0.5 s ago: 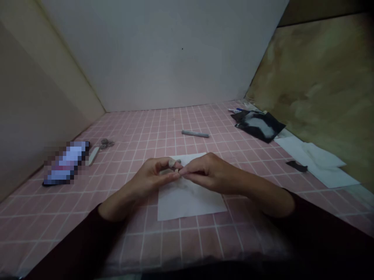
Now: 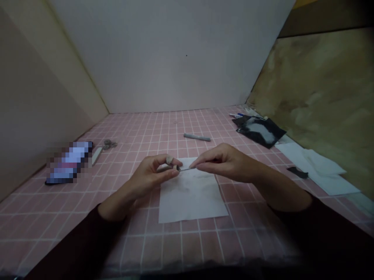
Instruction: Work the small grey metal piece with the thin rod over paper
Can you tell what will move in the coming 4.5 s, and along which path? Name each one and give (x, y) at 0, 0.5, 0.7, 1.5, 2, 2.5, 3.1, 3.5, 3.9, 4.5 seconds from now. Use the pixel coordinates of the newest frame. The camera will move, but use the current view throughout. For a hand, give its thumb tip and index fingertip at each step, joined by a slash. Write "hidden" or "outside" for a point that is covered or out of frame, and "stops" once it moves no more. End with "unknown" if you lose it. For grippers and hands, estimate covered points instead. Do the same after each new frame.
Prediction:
left hand: (181, 174)/(180, 171) (182, 174)/(182, 170) (180, 173)/(181, 167) (181, 173)/(181, 167) (182, 175)/(178, 170) (181, 175)/(178, 169) (180, 173)/(178, 168) (179, 171)/(176, 164) (182, 174)/(180, 170) (181, 173)/(178, 168)

